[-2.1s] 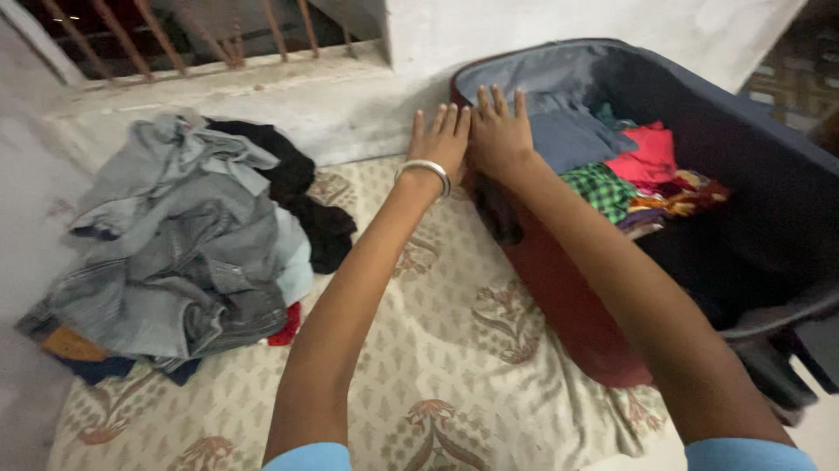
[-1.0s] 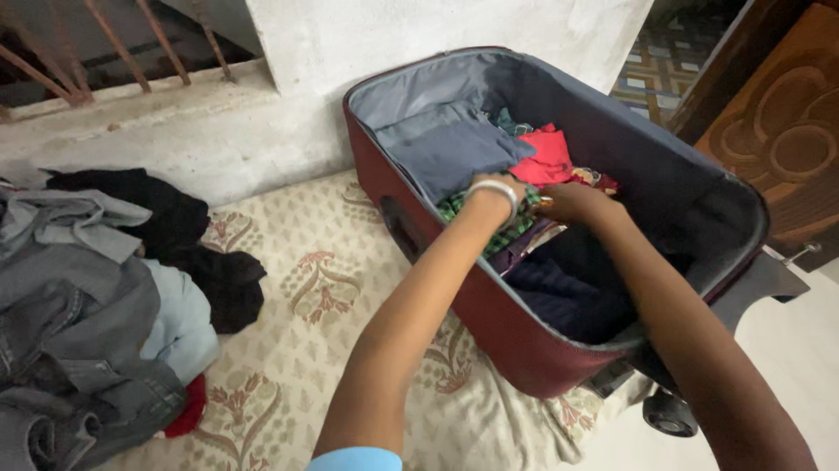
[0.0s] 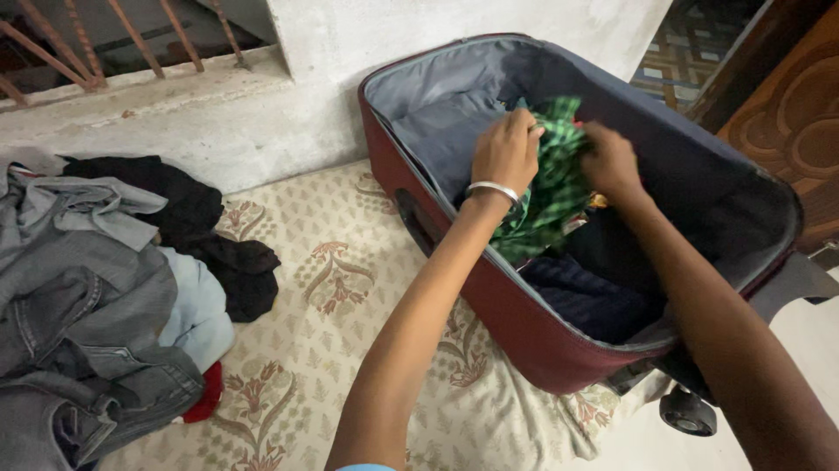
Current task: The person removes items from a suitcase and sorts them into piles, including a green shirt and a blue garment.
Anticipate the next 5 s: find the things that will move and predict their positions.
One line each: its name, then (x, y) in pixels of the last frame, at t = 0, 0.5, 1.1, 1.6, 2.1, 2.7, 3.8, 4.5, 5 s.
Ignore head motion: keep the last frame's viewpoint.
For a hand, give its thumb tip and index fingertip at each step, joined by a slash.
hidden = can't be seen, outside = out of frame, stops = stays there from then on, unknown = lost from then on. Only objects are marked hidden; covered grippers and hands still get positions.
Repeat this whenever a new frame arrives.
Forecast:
green checked shirt: (548, 177) (574, 127) (551, 170) (577, 160) (590, 144) (586, 115) (174, 211) (187, 322) (350, 406)
left hand: (542, 129)/(529, 127) (568, 130)/(528, 91) (533, 98)/(526, 109) (549, 104)/(532, 130) (594, 199)/(570, 129) (524, 130)/(503, 125) (232, 105)/(192, 94) outside/(159, 8) (317, 273)/(306, 270)
right hand: (584, 156)/(579, 133) (633, 103)/(649, 74) (543, 139)/(529, 127) (602, 97)/(572, 107) (563, 146)/(550, 139) (643, 62)/(585, 66) (348, 17)/outside outside (367, 237)/(347, 259)

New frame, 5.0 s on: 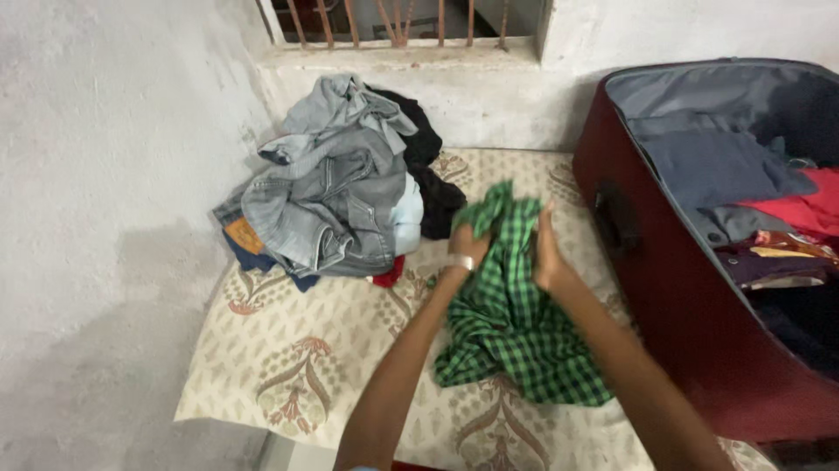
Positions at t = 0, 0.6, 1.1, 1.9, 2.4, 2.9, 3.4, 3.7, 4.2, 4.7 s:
green checked shirt: (514, 307) (498, 311) (497, 323) (491, 318) (490, 313) (490, 312) (484, 302) (480, 302) (485, 311) (483, 308)
left hand: (494, 224)/(481, 221) (451, 243)/(443, 245) (465, 253)/(466, 249) (471, 242)/(472, 246) (472, 243)/(472, 243) (465, 243)/(461, 249) (452, 237)/(452, 246) (459, 239)/(456, 236) (451, 238)/(451, 262) (424, 230)/(441, 243)
right hand: (550, 206)/(518, 224) (507, 235)/(519, 216) (482, 248)/(488, 246) (488, 253)/(489, 244) (489, 251)/(486, 249) (492, 254)/(491, 256) (487, 239)/(490, 231) (467, 252)/(489, 237) (460, 259)/(472, 253) (483, 251)/(482, 249)

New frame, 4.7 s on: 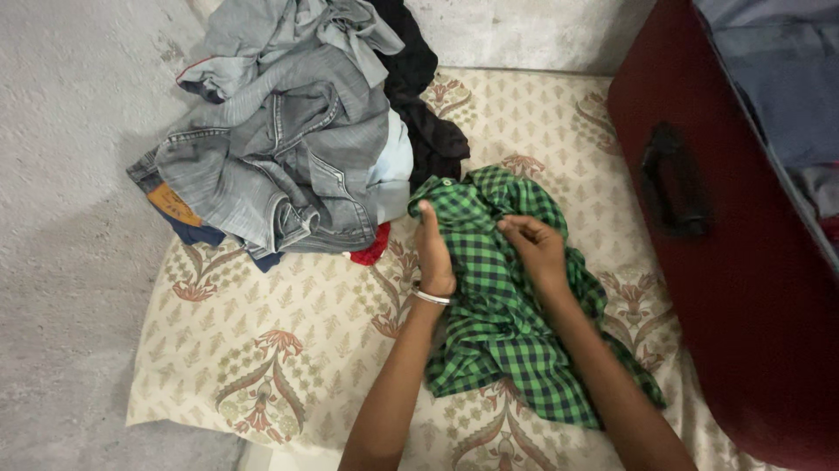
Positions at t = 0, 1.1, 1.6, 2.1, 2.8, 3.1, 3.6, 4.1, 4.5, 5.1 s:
green checked shirt: (505, 301) (505, 299) (508, 297) (496, 290) (505, 286) (504, 284) (520, 287) (508, 290) (507, 287) (507, 283)
left hand: (426, 203)/(448, 213) (483, 218)/(482, 212) (484, 216)/(484, 213) (447, 204)/(442, 197) (466, 206)/(428, 211) (447, 204)/(397, 196) (530, 227)/(525, 205) (518, 234)/(511, 226) (507, 222)/(501, 221) (511, 214)/(496, 218)
right hand: (505, 226)/(503, 221) (516, 218)/(515, 219) (520, 217)/(515, 219) (483, 248)/(486, 212) (531, 213)/(532, 213) (538, 213)/(531, 207) (546, 210)/(540, 196) (522, 216)/(529, 197) (521, 224)/(516, 223) (534, 218)/(534, 220)

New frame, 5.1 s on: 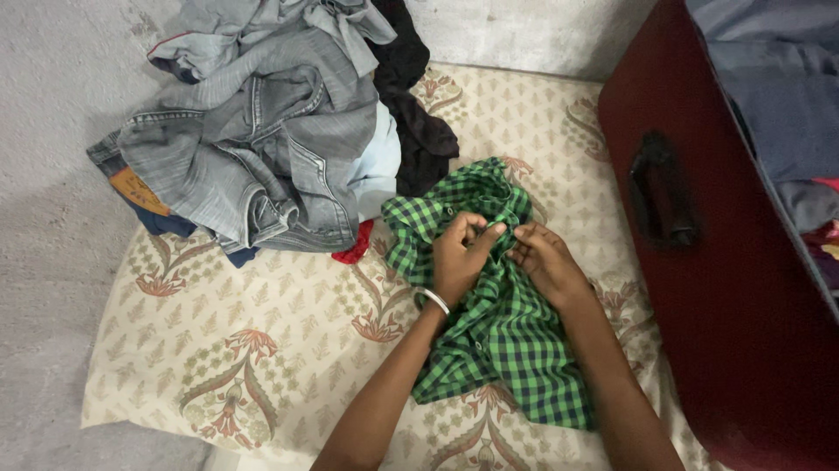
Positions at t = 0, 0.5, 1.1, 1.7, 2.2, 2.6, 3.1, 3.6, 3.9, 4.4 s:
green checked shirt: (490, 296) (490, 291) (494, 278) (487, 280) (496, 279) (503, 282) (496, 280) stops
left hand: (500, 225)/(484, 228) (495, 223)/(483, 226) (459, 206)/(449, 210) (469, 209)/(456, 213) (439, 200)/(433, 195) (543, 242)/(526, 226) (524, 232)/(517, 229) (518, 235)/(514, 231) stops
right hand: (522, 230)/(522, 232) (529, 224)/(527, 225) (593, 205)/(590, 207) (523, 225)/(529, 217) (544, 224)/(540, 218) (540, 221)/(536, 215) (536, 232)/(537, 221) (536, 234)/(538, 219) (531, 239)/(539, 233) (530, 237)/(538, 231)

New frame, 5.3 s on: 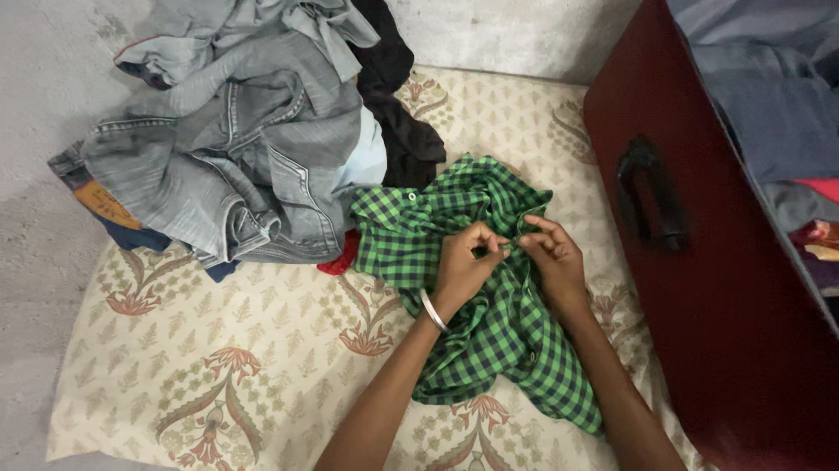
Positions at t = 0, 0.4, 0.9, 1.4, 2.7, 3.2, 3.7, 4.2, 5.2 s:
left hand: (505, 249)/(492, 253) (509, 246)/(501, 235) (516, 253)/(500, 257) (516, 255)/(500, 261) (513, 253)/(511, 251) (510, 240)/(506, 239) (495, 225)/(486, 226) (512, 235)/(486, 206) (524, 252)/(518, 246)
right hand: (523, 241)/(526, 219) (522, 244)/(527, 218) (517, 245)/(536, 217) (517, 246)/(528, 219) (528, 250)/(528, 232) (540, 238)/(539, 229) (522, 259)/(545, 237) (533, 260)/(552, 229) (534, 253)/(547, 226)

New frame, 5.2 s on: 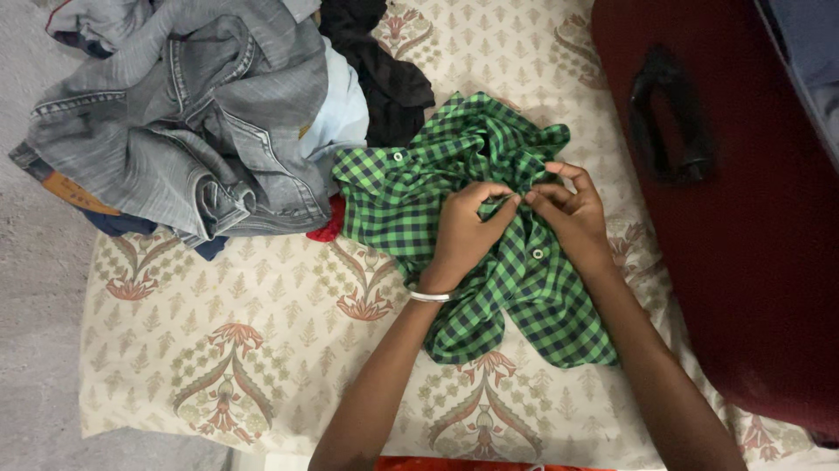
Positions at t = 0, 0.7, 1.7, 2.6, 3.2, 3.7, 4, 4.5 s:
green checked shirt: (482, 229) (483, 224) (486, 224) (484, 217) (480, 213) stops
left hand: (518, 201)/(512, 194) (520, 199)/(514, 198) (528, 220)/(531, 218) (486, 170)/(484, 164) (515, 190)/(503, 186) (518, 198)/(519, 192) (524, 212)/(517, 200) (514, 196)/(509, 188)
right hand: (533, 198)/(548, 166) (538, 201)/(555, 167) (536, 195)/(550, 172) (519, 220)/(551, 171) (555, 197)/(549, 167) (558, 191)/(550, 158) (545, 195)/(536, 163) (532, 192)/(535, 164)

